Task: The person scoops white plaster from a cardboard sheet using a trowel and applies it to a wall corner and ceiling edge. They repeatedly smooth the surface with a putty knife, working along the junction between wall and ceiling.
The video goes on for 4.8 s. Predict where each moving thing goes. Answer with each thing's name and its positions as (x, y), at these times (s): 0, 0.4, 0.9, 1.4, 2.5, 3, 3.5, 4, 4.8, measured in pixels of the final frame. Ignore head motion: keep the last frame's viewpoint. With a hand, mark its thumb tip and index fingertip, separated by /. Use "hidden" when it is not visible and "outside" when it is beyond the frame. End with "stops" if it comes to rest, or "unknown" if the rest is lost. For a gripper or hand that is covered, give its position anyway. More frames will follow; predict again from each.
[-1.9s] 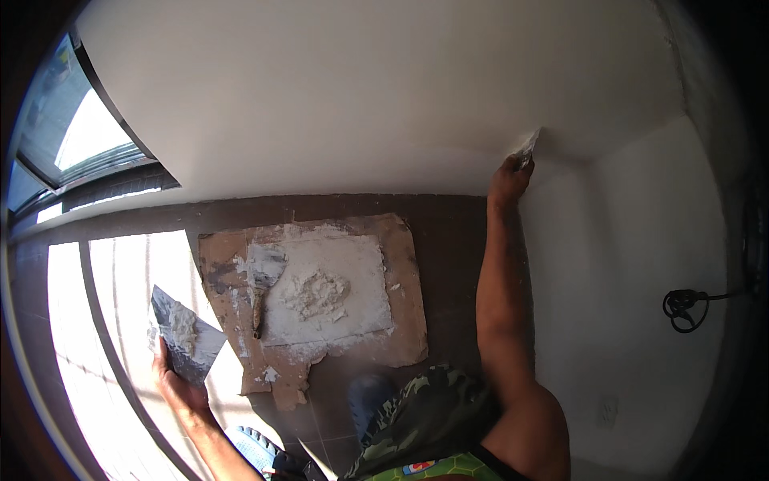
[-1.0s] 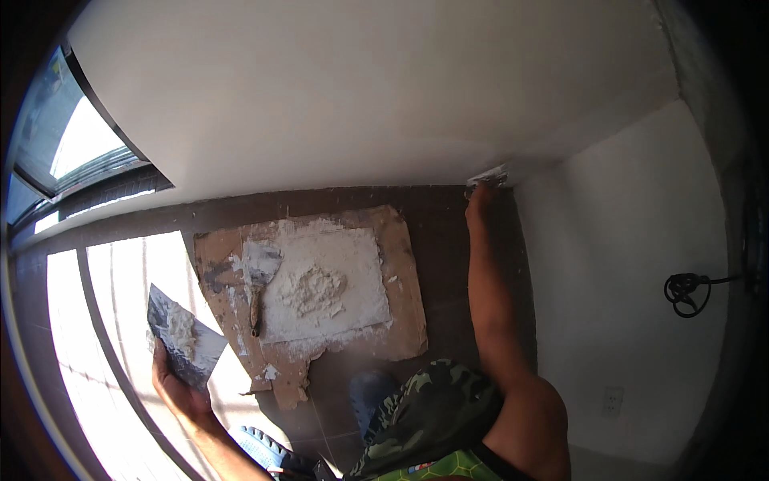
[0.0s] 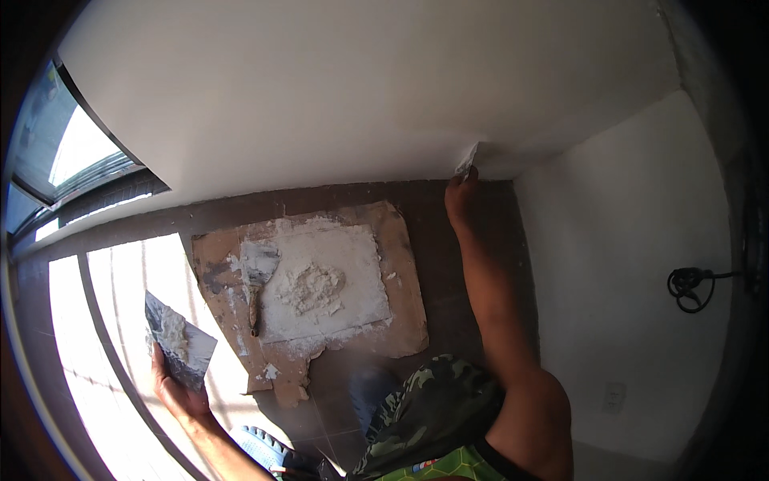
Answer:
metal plastering blade with a lump of plaster: (178, 339) (180, 349) (177, 343) (188, 341) (181, 354) (208, 336) (277, 290) (259, 305) (292, 307)
plaster-smeared metal scraper blade: (467, 161) (481, 140) (457, 161) (381, 130) (484, 166) (355, 150) (322, 286) (332, 309) (390, 244)
left hand: (152, 348)/(160, 332) (153, 361)/(160, 346) (151, 352)/(158, 336) (160, 348)/(171, 329) (153, 361)/(161, 344) (177, 340)/(189, 320) (249, 290)/(256, 275) (236, 290)/(241, 282) (272, 304)/(275, 290)
right hand: (464, 174)/(479, 165) (468, 146)/(487, 140) (448, 166)/(462, 159) (371, 147)/(395, 122) (474, 166)/(488, 163) (347, 160)/(367, 142) (343, 305)/(324, 278) (350, 323)/(322, 318) (399, 258)/(387, 232)

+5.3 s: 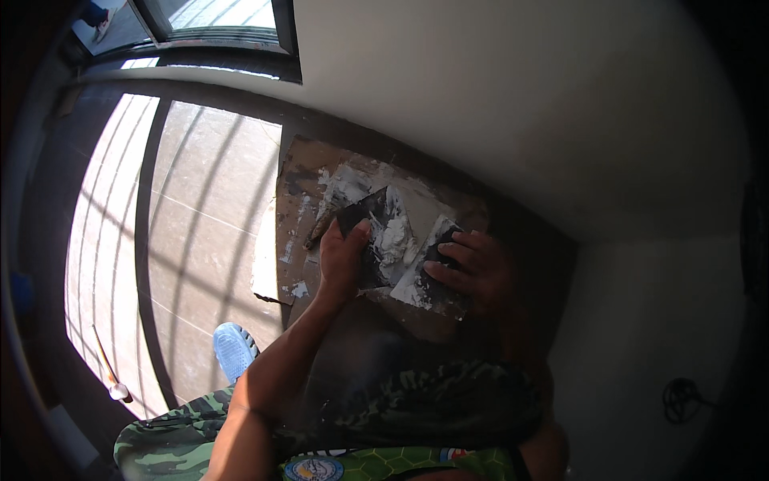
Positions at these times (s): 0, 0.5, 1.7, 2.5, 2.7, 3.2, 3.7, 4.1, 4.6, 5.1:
metal plastering blade with a lump of plaster: (377, 237) (340, 210) (255, 208) (259, 211) (263, 208) (258, 211) (251, 220) (262, 206) (287, 214) (259, 215)
plaster-smeared metal scraper blade: (434, 267) (470, 257) (496, 152) (523, 151) (473, 146) (565, 194) (553, 207) (561, 219) (490, 155) (571, 211)
left hand: (358, 222)/(363, 212) (317, 198)/(325, 184) (228, 194)/(247, 187) (232, 197)/(251, 191) (233, 193)/(255, 187) (231, 196)/(249, 188) (222, 202)/(239, 195) (233, 192)/(253, 185) (260, 194)/(280, 186) (234, 196)/(253, 191)
right hand: (446, 291)/(436, 271) (475, 261)/(473, 246) (479, 153)/(506, 151) (503, 151)/(530, 153) (462, 166)/(485, 152) (550, 193)/(569, 196) (540, 208)/(556, 206) (544, 220)/(554, 218) (482, 170)/(502, 157) (554, 211)/(567, 214)

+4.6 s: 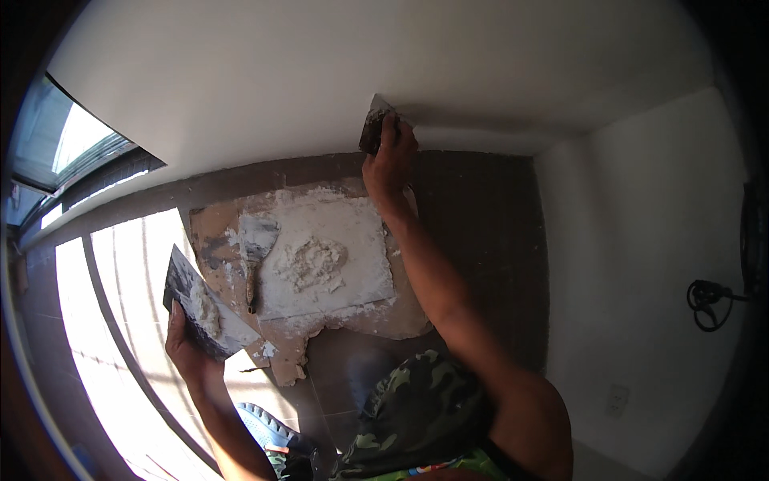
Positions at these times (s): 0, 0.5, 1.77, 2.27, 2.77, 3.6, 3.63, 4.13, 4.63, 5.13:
metal plastering blade with a lump of plaster: (204, 308) (187, 318) (305, 293) (298, 265) (262, 276) (229, 300) (224, 306) (175, 308) (172, 309) (214, 323)
plaster-smeared metal scraper blade: (379, 124) (506, 132) hidden hidden (365, 303) (493, 178) (501, 175) (497, 150) (423, 129) (523, 150)
left hand: (172, 307)/(185, 286) (159, 317)/(171, 300) (319, 322)/(310, 292) (275, 271)/(280, 262) (238, 284)/(243, 269) (221, 308)/(223, 293) (210, 312)/(214, 296) (157, 326)/(162, 310) (155, 321)/(161, 303) (198, 323)/(208, 311)
right hand: (378, 143)/(391, 119) (487, 142)/(504, 137) (313, 269)/(306, 247) (313, 304)/(291, 291) (389, 269)/(377, 254) (492, 183)/(491, 172) (499, 180)/(500, 171) (490, 153)/(495, 151) (404, 140)/(423, 129) (505, 154)/(515, 151)

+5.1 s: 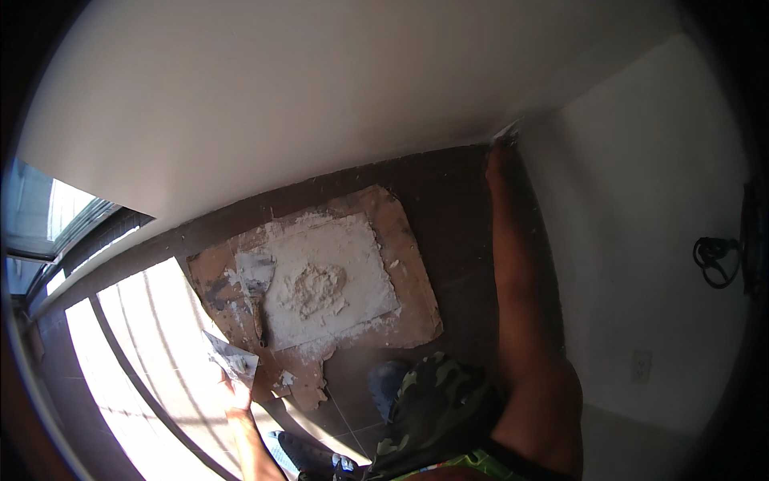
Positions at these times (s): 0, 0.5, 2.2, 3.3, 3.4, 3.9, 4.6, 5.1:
metal plastering blade with a lump of plaster: (231, 361) (232, 365) (238, 363) (219, 356) (219, 357) (212, 362) (209, 362) (196, 367)
plaster-smeared metal scraper blade: (505, 135) (345, 151) (414, 160) (433, 140) (402, 144) (442, 155) (435, 139) (426, 150)
left hand: (216, 363)/(223, 350) (218, 367)/(223, 354) (228, 366)/(226, 353) (197, 366)/(205, 346) (195, 363)/(206, 345) (190, 369)/(201, 350) (185, 369)/(196, 350) (181, 374)/(182, 356)
right hand: (487, 143)/(496, 138) (339, 163)/(358, 141) (414, 153)/(415, 155) (406, 158)/(418, 148) (375, 159)/(389, 146) (446, 144)/(443, 145) (410, 156)/(419, 147) (409, 170)/(411, 167)

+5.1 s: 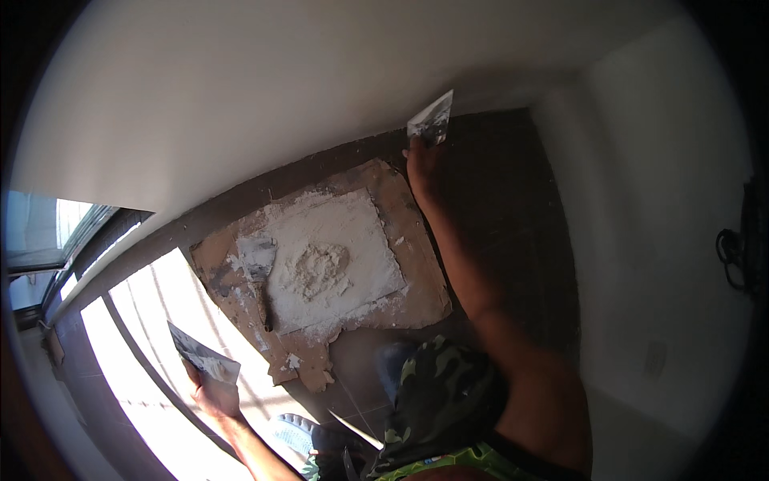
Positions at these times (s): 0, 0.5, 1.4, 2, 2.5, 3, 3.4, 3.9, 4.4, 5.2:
metal plastering blade with a lump of plaster: (204, 356) (202, 353) (206, 353) (196, 369) (206, 372) (196, 381) (198, 382) (204, 398) (209, 397) (201, 388)
plaster-smeared metal scraper blade: (430, 119) (486, 101) (404, 112) (506, 102) (371, 112) (475, 109) (464, 100) (353, 120) (356, 134) (342, 125)
left hand: (189, 364)/(190, 345) (185, 361)/(188, 342) (184, 363)/(192, 343) (178, 376)/(180, 360) (185, 377)/(188, 361) (174, 388)/(176, 375) (177, 391)/(179, 378) (182, 405)/(187, 395) (187, 403)/(191, 390) (180, 394)/(186, 384)
right hand: (412, 141)/(416, 137) (466, 107)/(473, 106) (379, 133)/(382, 131) (474, 116)/(484, 114) (350, 125)/(377, 107) (450, 120)/(451, 126) (435, 110)/(439, 114) (324, 142)/(334, 129) (359, 119)/(364, 114) (315, 147)/(316, 141)

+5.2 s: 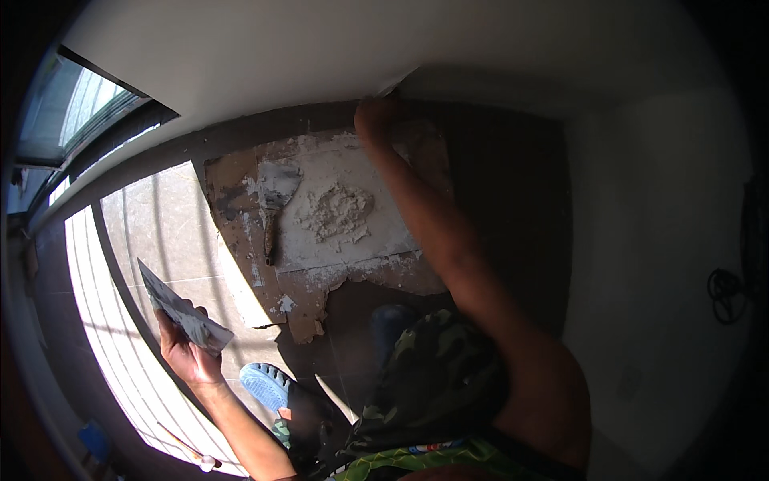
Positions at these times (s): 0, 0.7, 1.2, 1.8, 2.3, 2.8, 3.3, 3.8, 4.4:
metal plastering blade with a lump of plaster: (183, 311) (197, 301) (193, 300) (193, 297) (197, 302) (320, 248) (239, 201) (237, 256) (355, 200)
plaster-smeared metal scraper blade: (395, 83) (543, 118) (482, 98) (520, 103) (497, 96) (382, 264) (544, 136) (535, 111) (505, 200)
left hand: (156, 315)/(166, 303) (175, 302)/(184, 290) (171, 302)/(180, 289) (166, 298)/(177, 280) (169, 305)/(178, 284) (283, 236)/(304, 219) (197, 181)/(222, 166) (201, 237)/(231, 232) (303, 200)/(329, 175)
right hand: (363, 95)/(365, 91) (531, 121)/(538, 118) (472, 110)/(476, 107) (530, 98)/(527, 96) (464, 97)/(468, 94) (379, 263)/(363, 235) (526, 139)/(534, 132) (514, 112)/(518, 110) (511, 210)/(506, 195)

